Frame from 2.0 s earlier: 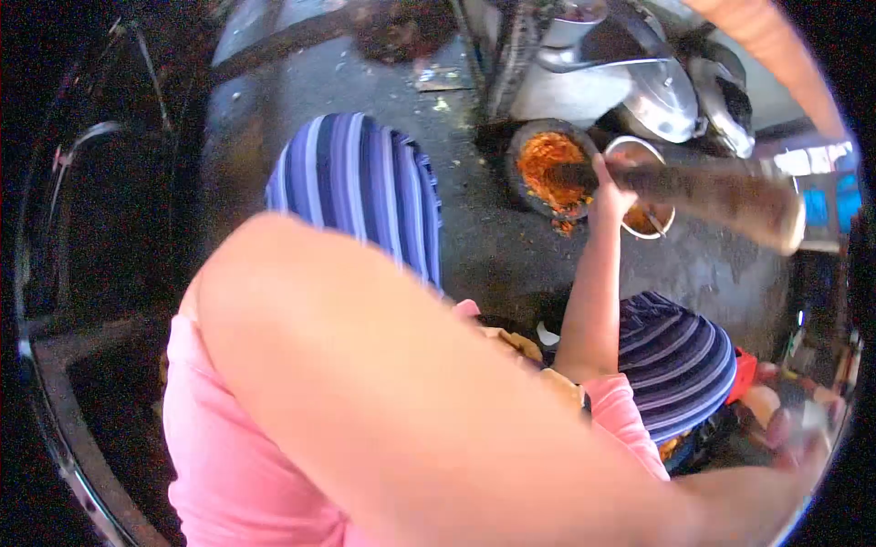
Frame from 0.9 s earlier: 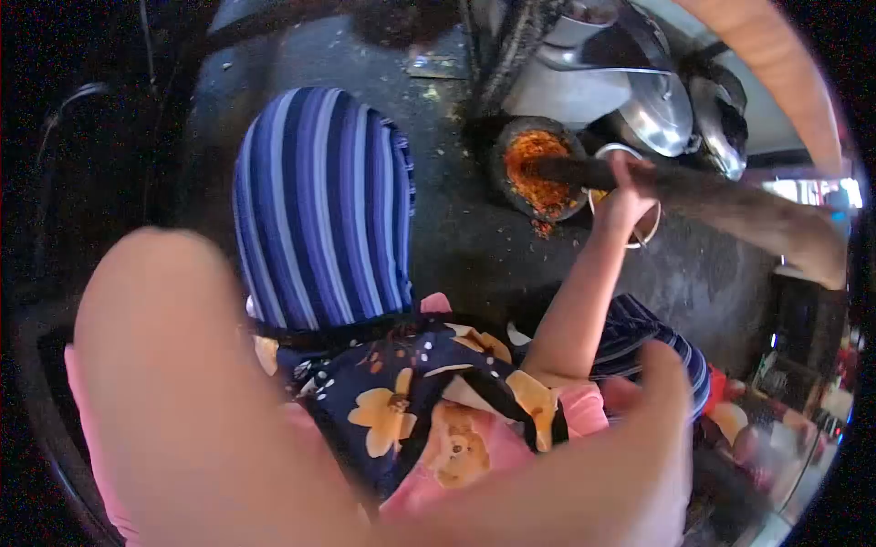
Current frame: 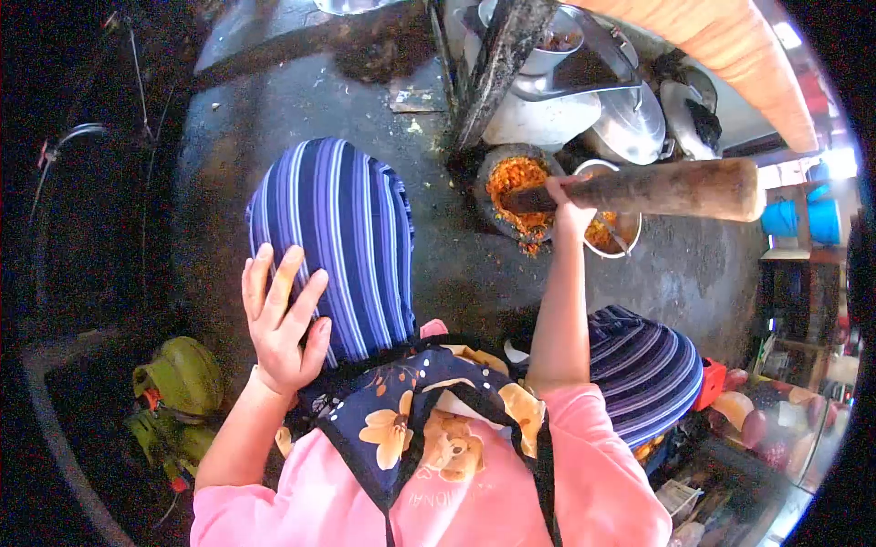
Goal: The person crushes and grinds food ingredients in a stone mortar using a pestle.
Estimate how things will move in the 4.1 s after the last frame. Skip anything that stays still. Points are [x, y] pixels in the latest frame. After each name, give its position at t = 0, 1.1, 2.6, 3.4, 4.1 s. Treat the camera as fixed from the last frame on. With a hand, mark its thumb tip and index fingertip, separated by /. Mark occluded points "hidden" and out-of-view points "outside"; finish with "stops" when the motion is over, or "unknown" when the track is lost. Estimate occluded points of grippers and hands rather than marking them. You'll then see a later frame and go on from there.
long wooden pestle: [630, 190] [664, 170] [672, 180] [614, 208] [684, 180]
left hand: [321, 317]/[319, 274] [328, 315]/[328, 275] [338, 138]/[336, 132] [329, 132]/[316, 148] [329, 132]/[314, 142]
right hand: [550, 181]/[566, 182] [572, 165]/[587, 167] [605, 164]/[617, 169] [551, 182]/[568, 179] [609, 166]/[622, 169]

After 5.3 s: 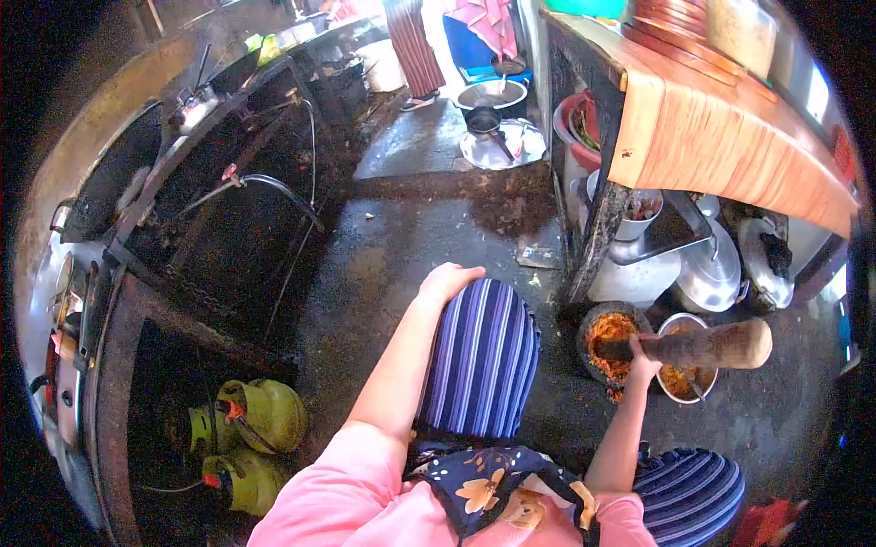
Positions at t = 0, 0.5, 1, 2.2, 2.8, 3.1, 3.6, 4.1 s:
long wooden pestle: [684, 347] [687, 348] [692, 366] [747, 338] [717, 343] [743, 327] [742, 323] [745, 334]
right hand: [639, 335]/[651, 329] [636, 336]/[649, 334] [639, 336]/[649, 339] [702, 321]/[709, 325] [661, 337]/[669, 339] [687, 314]/[695, 320] [671, 314]/[683, 317] [688, 316]/[697, 318]

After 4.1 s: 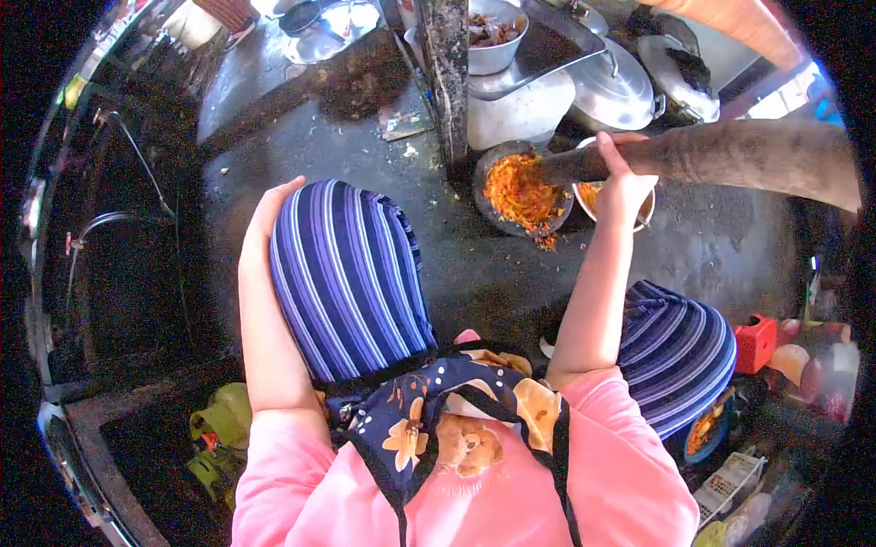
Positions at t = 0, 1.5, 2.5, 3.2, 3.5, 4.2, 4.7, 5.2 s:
long wooden pestle: [691, 153] [655, 161] [643, 148] [633, 176] [607, 176] [653, 154] [619, 163] [648, 157]
right hand: [600, 138]/[615, 139] [563, 148]/[583, 141] [571, 152]/[588, 151] [559, 160]/[575, 152] [537, 173]/[554, 168] [556, 151]/[579, 144] [556, 155]/[570, 152] [569, 146]/[583, 146]

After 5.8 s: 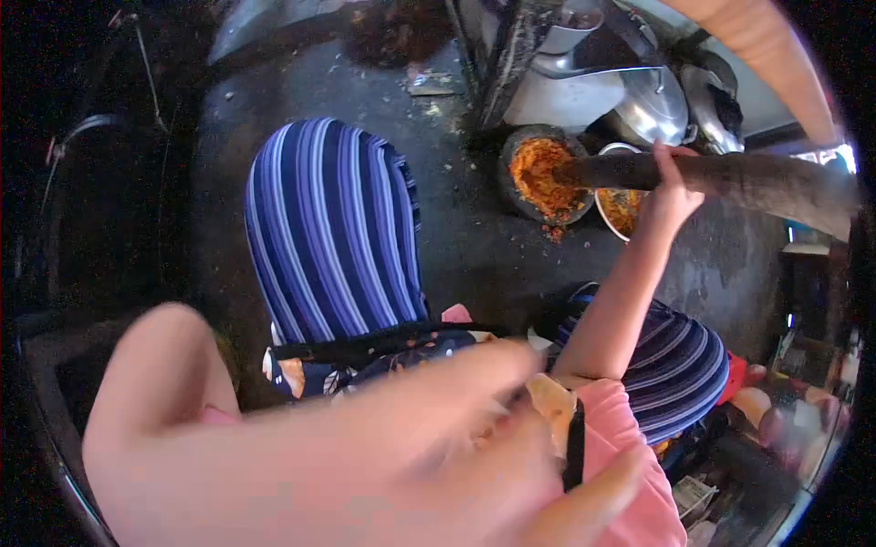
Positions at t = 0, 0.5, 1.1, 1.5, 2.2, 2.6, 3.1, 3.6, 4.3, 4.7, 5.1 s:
long wooden pestle: [705, 174] [733, 176] [669, 214] [715, 220] [666, 233] [664, 224] [670, 207] [662, 198] [712, 185] [707, 205] [673, 226]
left hand: outside/[582, 481] [341, 178]/[329, 131] [384, 146]/[359, 139] [393, 147]/[366, 140] [402, 149]/[372, 140] [404, 147]/[378, 133] [401, 143]/[373, 133] [661, 472]/[660, 454] [408, 272]/[469, 226] [353, 174]/[351, 131] [371, 144]/[353, 119]
right hand: [662, 141]/[672, 147] [642, 141]/[657, 146] [596, 170]/[615, 173] [655, 165]/[670, 169] [613, 183]/[627, 188] [602, 181]/[618, 184] [593, 172]/[610, 174] [582, 170]/[617, 165] [657, 147]/[670, 153] [658, 162]/[664, 168] [615, 182]/[629, 186]

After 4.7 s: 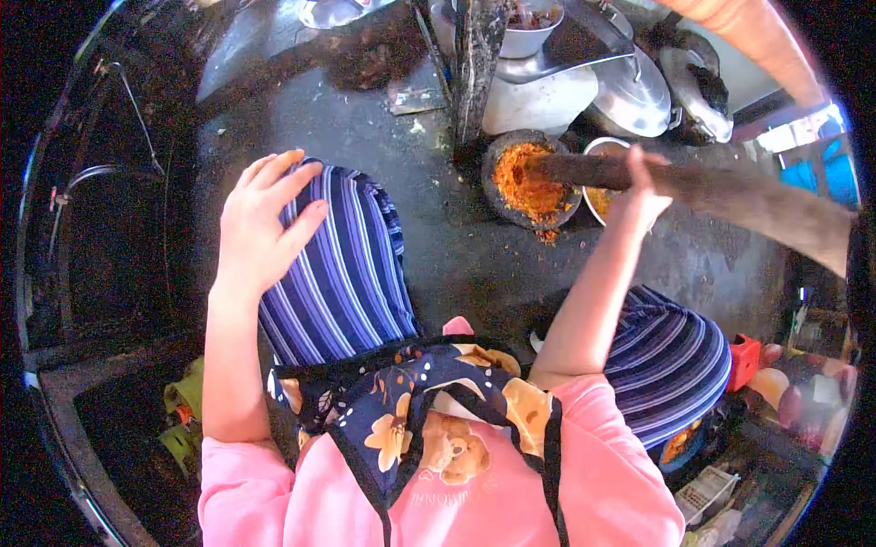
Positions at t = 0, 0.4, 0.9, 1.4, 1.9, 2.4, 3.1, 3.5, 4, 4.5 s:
long wooden pestle: [687, 187] [659, 215] [661, 215] [661, 205] [656, 202] [657, 176] [715, 167] [735, 188] [726, 185] [716, 179]
left hand: [315, 206]/[310, 167] [329, 176]/[313, 154] [341, 173]/[327, 150] [339, 177]/[326, 155] [335, 177]/[322, 154] [333, 187]/[319, 153] [320, 181]/[309, 156] [325, 173]/[315, 152] [335, 174]/[321, 153] [333, 174]/[321, 152]
right hand: [629, 150]/[637, 155] [593, 177]/[609, 179] [604, 175]/[618, 180] [587, 174]/[605, 175] [575, 177]/[593, 173] [571, 168]/[582, 174] [609, 136]/[618, 146] [632, 141]/[646, 145] [642, 147]/[659, 155] [647, 143]/[659, 150]

